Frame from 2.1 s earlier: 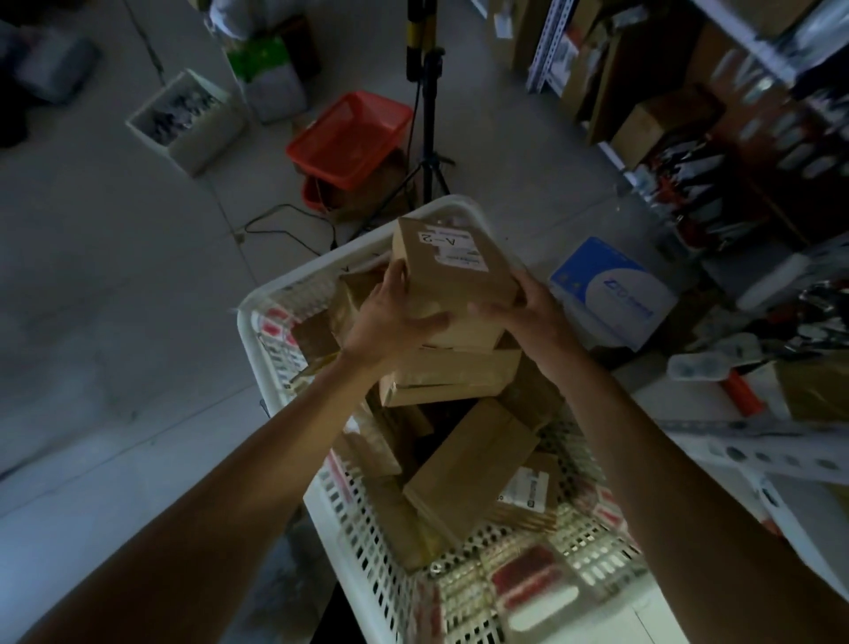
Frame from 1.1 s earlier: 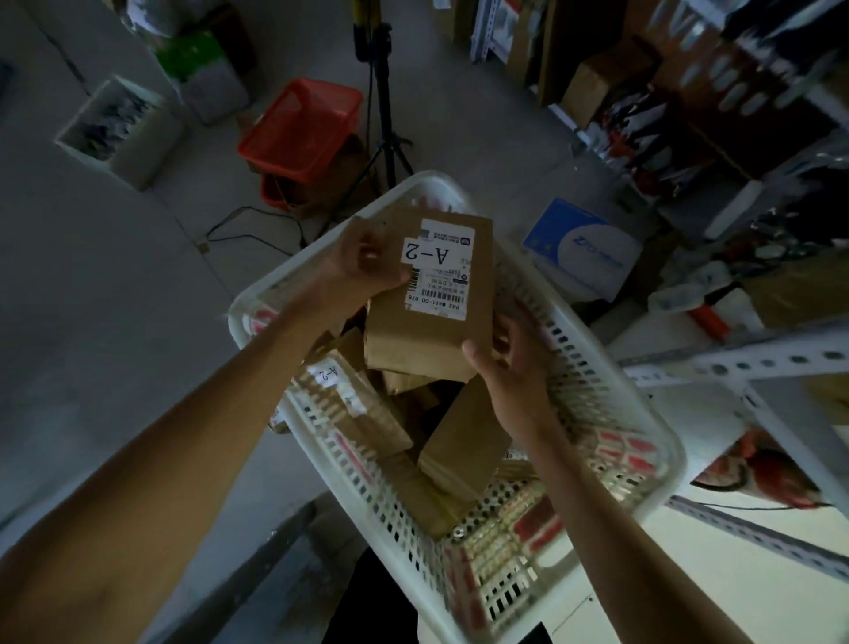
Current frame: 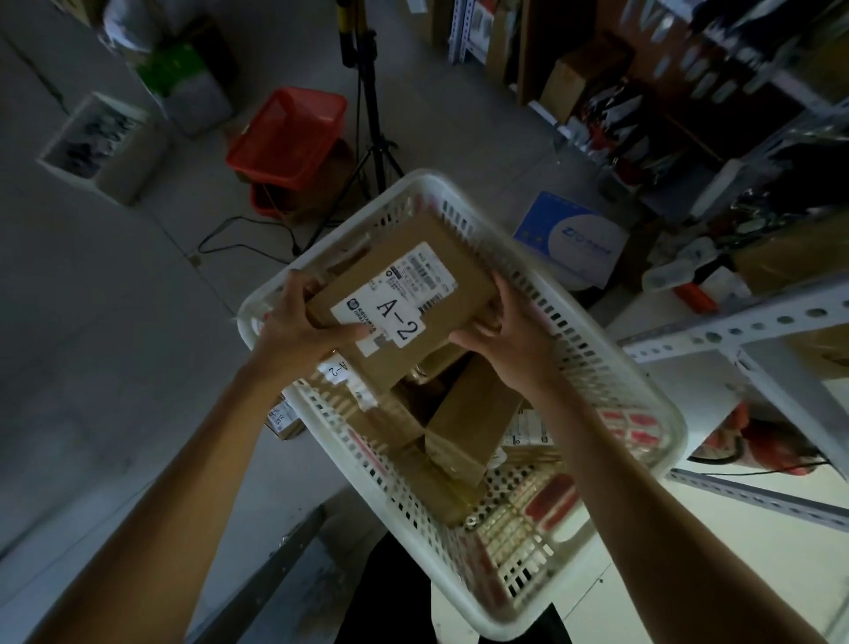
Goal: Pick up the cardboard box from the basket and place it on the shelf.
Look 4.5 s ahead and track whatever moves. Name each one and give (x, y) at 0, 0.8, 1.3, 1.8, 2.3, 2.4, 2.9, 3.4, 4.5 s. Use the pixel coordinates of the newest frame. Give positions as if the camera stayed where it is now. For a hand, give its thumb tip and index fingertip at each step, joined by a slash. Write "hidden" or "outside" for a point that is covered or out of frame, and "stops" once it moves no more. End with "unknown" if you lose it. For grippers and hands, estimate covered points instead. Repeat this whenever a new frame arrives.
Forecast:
brown cardboard box labeled A-2: (401, 300) (511, 387) outside outside outside outside outside outside outside
left hand: (372, 338)/(328, 293) (475, 482)/(447, 352) outside/(773, 625) outside outside outside outside outside outside
right hand: (447, 335)/(483, 266) (506, 488)/(567, 393) outside outside outside outside outside outside outside

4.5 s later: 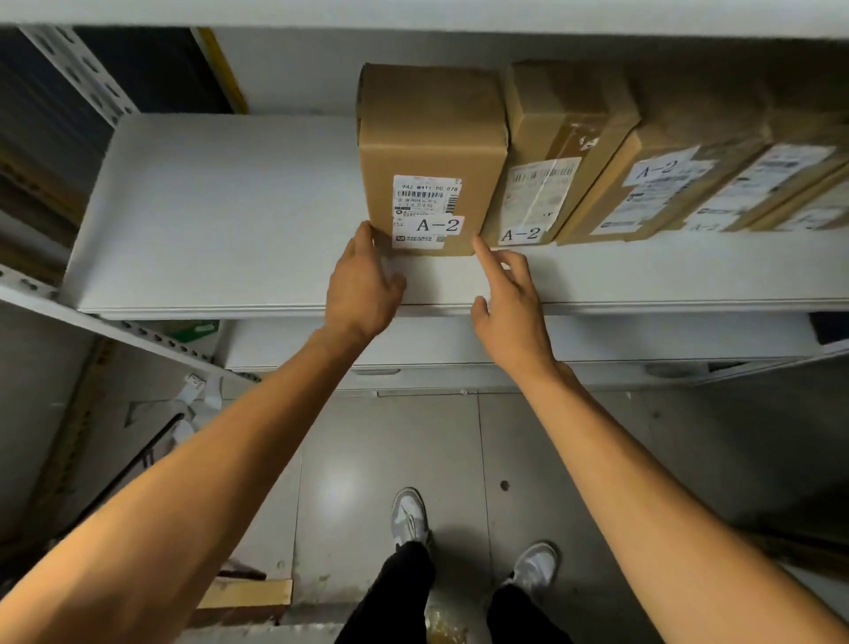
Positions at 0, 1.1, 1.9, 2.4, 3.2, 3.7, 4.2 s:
left hand: (395, 274)/(383, 239) outside unknown
right hand: (485, 301)/(477, 238) outside unknown

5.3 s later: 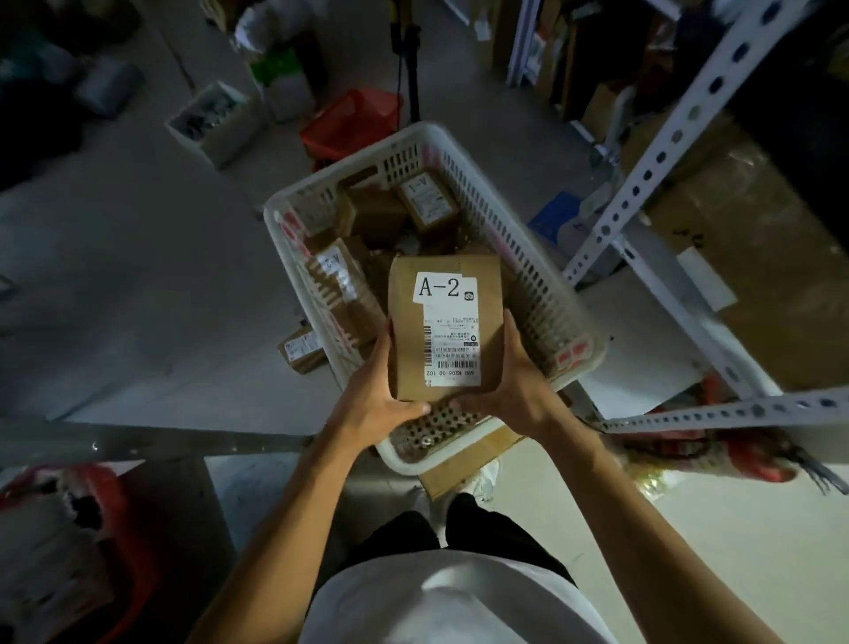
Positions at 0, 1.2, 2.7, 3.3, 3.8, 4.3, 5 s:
taped cardboard box labeled A-2 at top: (446, 328) outside hidden hidden hidden hidden hidden
left hand: (433, 409)/(393, 310) outside outside outside outside outside unknown
right hand: (449, 403)/(503, 303) outside unknown

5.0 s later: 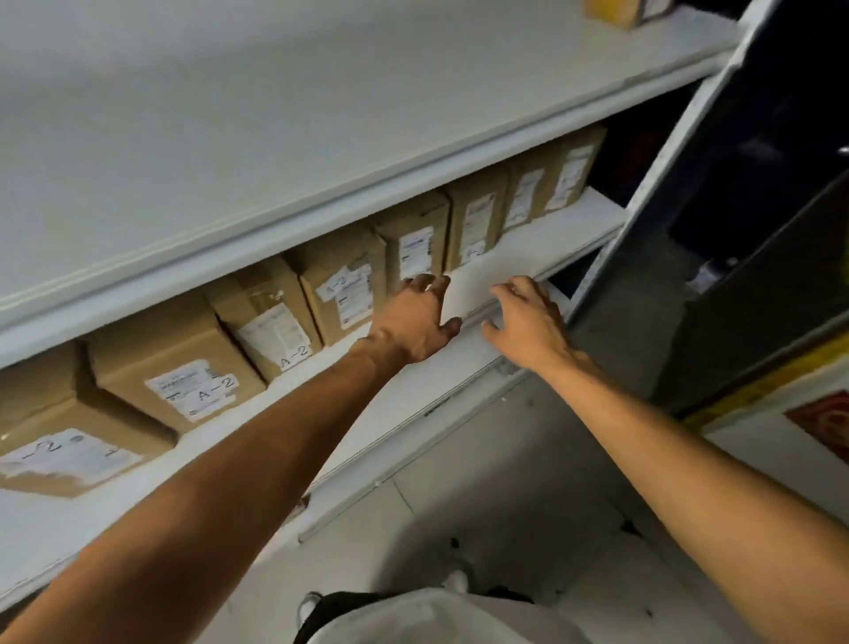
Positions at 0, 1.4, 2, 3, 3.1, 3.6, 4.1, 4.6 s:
left hand: (460, 316)/(444, 273) outside outside outside outside outside outside outside
right hand: (484, 323)/(496, 294) outside outside outside outside outside outside outside

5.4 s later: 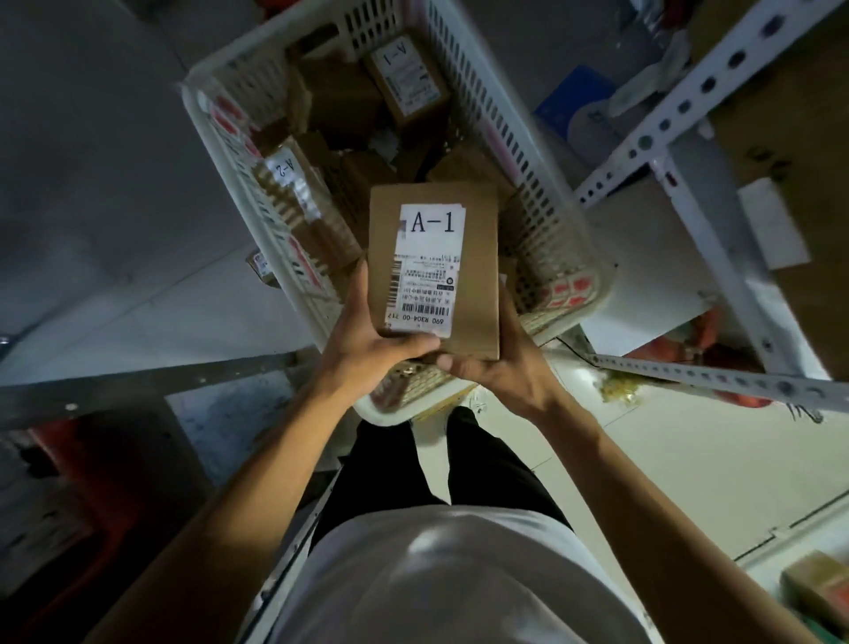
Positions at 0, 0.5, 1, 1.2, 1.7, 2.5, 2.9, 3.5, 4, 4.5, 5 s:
brown cardboard box labeled A-1: (434, 271) (524, 375) (739, 553) outside outside hidden hidden hidden hidden hidden hidden
left hand: (437, 346)/(396, 261) (485, 513)/(476, 361) outside/(768, 544) outside outside unknown
right hand: (445, 365)/(472, 282) (507, 519)/(596, 420) outside outside outside unknown

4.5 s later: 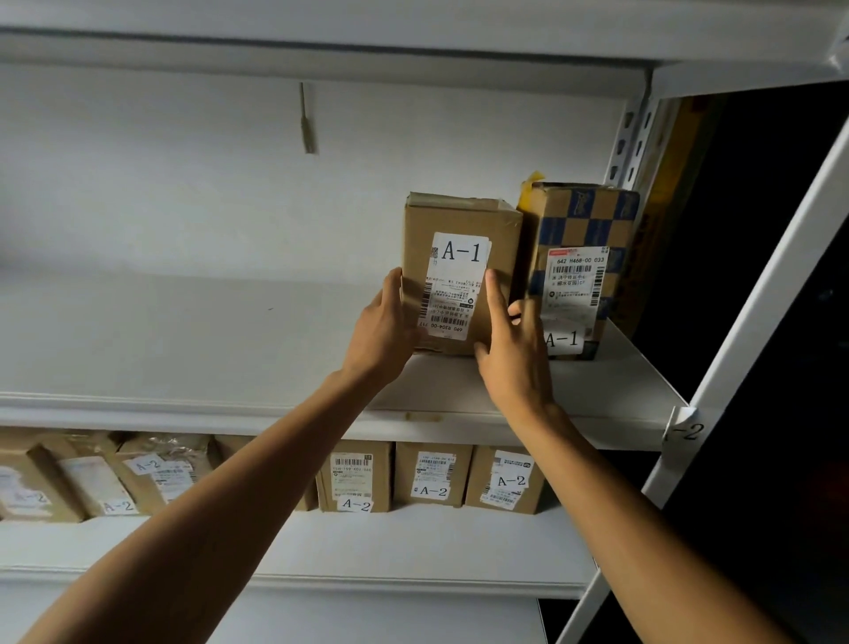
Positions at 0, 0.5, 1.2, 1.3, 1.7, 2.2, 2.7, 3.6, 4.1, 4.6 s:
left hand: (421, 327)/(407, 281) (426, 344)/(412, 282) outside unknown
right hand: (481, 353)/(495, 278) (477, 354)/(489, 284) outside outside unknown

